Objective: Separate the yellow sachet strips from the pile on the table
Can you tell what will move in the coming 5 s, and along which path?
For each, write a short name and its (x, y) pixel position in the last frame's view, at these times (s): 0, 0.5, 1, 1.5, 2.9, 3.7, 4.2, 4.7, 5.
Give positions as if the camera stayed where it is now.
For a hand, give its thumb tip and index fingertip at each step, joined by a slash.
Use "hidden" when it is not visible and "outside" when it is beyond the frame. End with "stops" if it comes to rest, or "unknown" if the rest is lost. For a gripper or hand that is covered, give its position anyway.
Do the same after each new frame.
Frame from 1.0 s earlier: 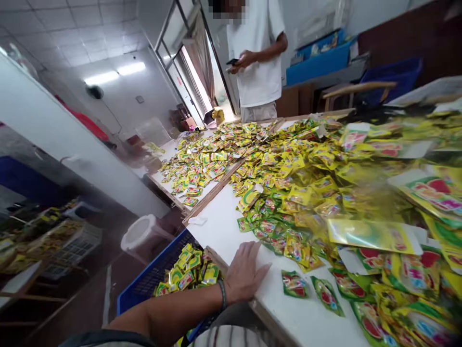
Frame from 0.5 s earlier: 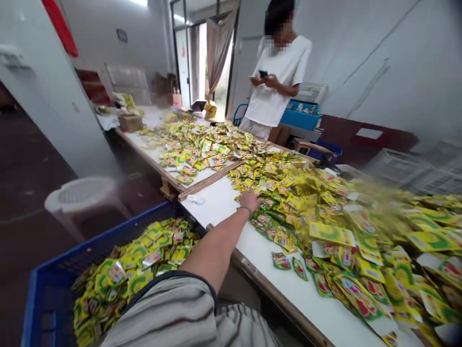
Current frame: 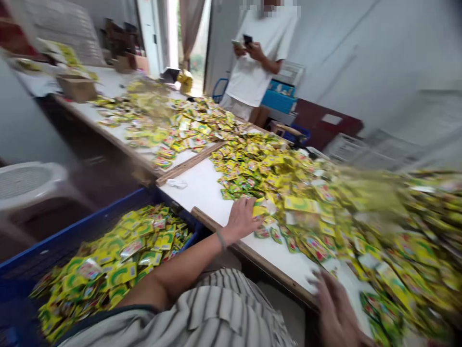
yellow sachet carton: (264, 207) (266, 252) (277, 249) (278, 244) (276, 241) (277, 246) (277, 249) (272, 249) (272, 242)
left hand: (265, 217)/(256, 200) (280, 261)/(271, 254) (288, 254)/(282, 253) (293, 250)/(285, 246) (291, 241)/(286, 241) (286, 236)/(287, 242) (282, 239)/(281, 246) (280, 236)/(277, 242) (275, 229)/(274, 235)
right hand: (313, 273)/(313, 260) (284, 229)/(276, 224) (296, 249)/(289, 233) (295, 234)/(290, 221) (291, 230)/(286, 215) (292, 230)/(286, 228) (296, 234)/(284, 232) (290, 237)/(278, 224) (292, 234)/(281, 225)

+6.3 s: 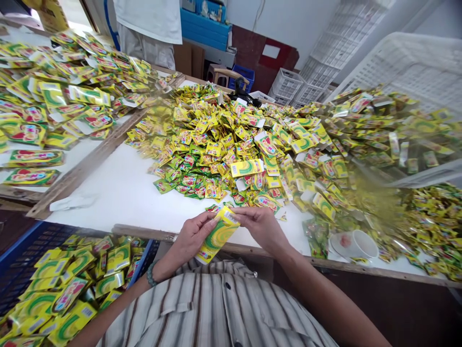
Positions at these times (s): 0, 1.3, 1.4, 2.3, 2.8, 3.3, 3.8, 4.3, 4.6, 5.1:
yellow sachet carton: (217, 234) (213, 237) (211, 243) (179, 206) stops
small green sachet: hidden hidden (208, 214) (214, 208) (220, 212) (222, 216) (222, 221) (222, 220) (223, 221) (221, 215)
left hand: (219, 220)/(223, 219) (214, 215)/(218, 215) (207, 216)/(211, 210) (207, 205)/(207, 204) (217, 209)/(217, 214) (218, 208)/(219, 217) (222, 210)/(222, 218) (222, 209)/(219, 215) (223, 212)/(222, 215) (215, 208)/(218, 213)
right hand: (231, 217)/(223, 212) (223, 223)/(219, 210) (225, 223)/(219, 216) (218, 209)/(214, 203) (221, 212)/(224, 208) (224, 213)/(230, 215) (226, 215)/(231, 218) (228, 219)/(231, 225) (229, 215)/(234, 221) (228, 215)/(230, 221)

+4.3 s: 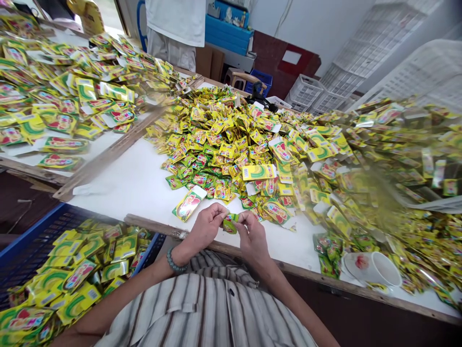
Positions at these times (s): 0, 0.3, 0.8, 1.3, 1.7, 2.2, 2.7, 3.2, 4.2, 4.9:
yellow sachet carton: (189, 203) (189, 203) (189, 203) (189, 203) (189, 203) (189, 203) (190, 201) (212, 216) (215, 219) (216, 220)
small green sachet: (230, 223) (231, 223) (230, 218) (232, 217) (239, 224) (249, 215) (232, 199) (228, 199) hidden hidden
left hand: (232, 211)/(228, 217) (233, 214)/(231, 218) (224, 210)/(226, 215) (220, 217)/(227, 221) (228, 207)/(229, 210) (225, 191)/(224, 189) (195, 206)/(184, 201) (217, 213)/(218, 209) (225, 217)/(225, 208) (225, 213)/(220, 201)
right hand: (236, 221)/(239, 229) (239, 218)/(242, 225) (237, 218)/(239, 225) (228, 221)/(227, 214) (238, 221)/(238, 224) (246, 212)/(248, 213) (230, 201)/(234, 199) (231, 201)/(229, 201) (230, 211)/(226, 204) (228, 212)/(224, 215)

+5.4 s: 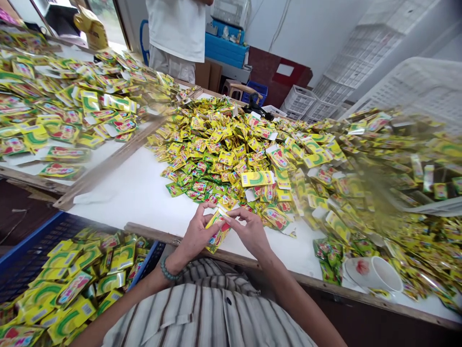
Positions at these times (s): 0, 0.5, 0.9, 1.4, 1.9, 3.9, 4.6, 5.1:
yellow sachet carton: (275, 218) (275, 218) (275, 218) (275, 218) (275, 218) (253, 217) (201, 219) (203, 222)
left hand: (225, 221)/(215, 208) (223, 222)/(222, 206) (223, 223)/(222, 209) stops
right hand: (226, 218)/(225, 218) (232, 224)/(226, 219) (225, 230)/(225, 215) (236, 223)/(230, 223) (239, 216)/(237, 223) (255, 220)/(255, 214) (229, 202)/(233, 202) (227, 202)/(231, 208)

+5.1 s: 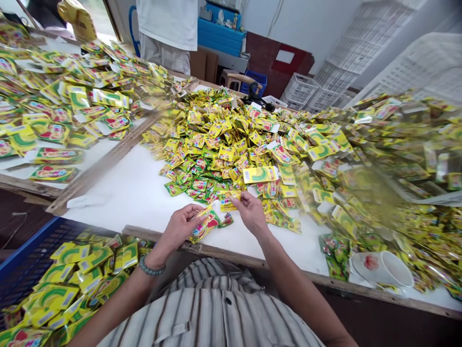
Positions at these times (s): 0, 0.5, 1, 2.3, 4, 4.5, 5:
yellow sachet carton: (205, 223) (200, 221) (201, 220) (209, 225) (209, 234) (187, 238) hidden
small yellow sachet: (230, 200) (212, 203) (213, 205) hidden hidden hidden hidden
small green sachet: (225, 220) (225, 220) (234, 204) (220, 209) hidden hidden hidden
left hand: (209, 215)/(205, 210) (206, 213)/(201, 206) (205, 214)/(201, 208) (216, 215)/(211, 204) (216, 220)/(213, 205) (194, 228)/(191, 211) (162, 225)/(158, 215)
right hand: (229, 200)/(234, 206) (226, 200)/(230, 209) (230, 203)/(238, 206) (218, 216)/(220, 209) (222, 224)/(218, 218) (209, 227)/(204, 216) (281, 188)/(281, 174)

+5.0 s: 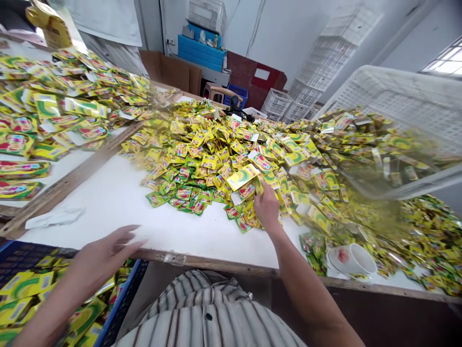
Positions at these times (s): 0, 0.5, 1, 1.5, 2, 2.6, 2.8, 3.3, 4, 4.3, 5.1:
yellow sachet carton: (243, 176) (196, 222) (208, 229) (211, 238) (217, 238) (216, 240) (215, 239) (210, 245) (208, 245) stops
yellow sachet carton: (243, 194) (222, 203) (198, 212) stops
small yellow sachet: hidden (247, 210) (244, 214) (230, 220) (231, 221) hidden hidden hidden hidden hidden hidden
small green sachet: hidden hidden (245, 225) (245, 225) (245, 225) (245, 225) (240, 222) (229, 229) (225, 231) (224, 227) hidden
left hand: (141, 240)/(138, 229) (207, 220)/(199, 212) (215, 227)/(208, 212) (218, 231)/(215, 218) (221, 230)/(220, 218) (222, 230)/(218, 219) (223, 229)/(217, 217) (221, 233)/(218, 220) (221, 238)/(225, 228) (222, 235)/(223, 228) (217, 228)/(212, 219)
right hand: (261, 192)/(261, 179) (233, 229)/(229, 214) (247, 215)/(245, 214) (234, 224)/(240, 232) (235, 225)/(237, 232) (244, 222)/(241, 214) (249, 234)/(239, 220) (233, 222)/(226, 224) (229, 221)/(222, 225) (227, 225)/(224, 215) (218, 230)/(214, 234)

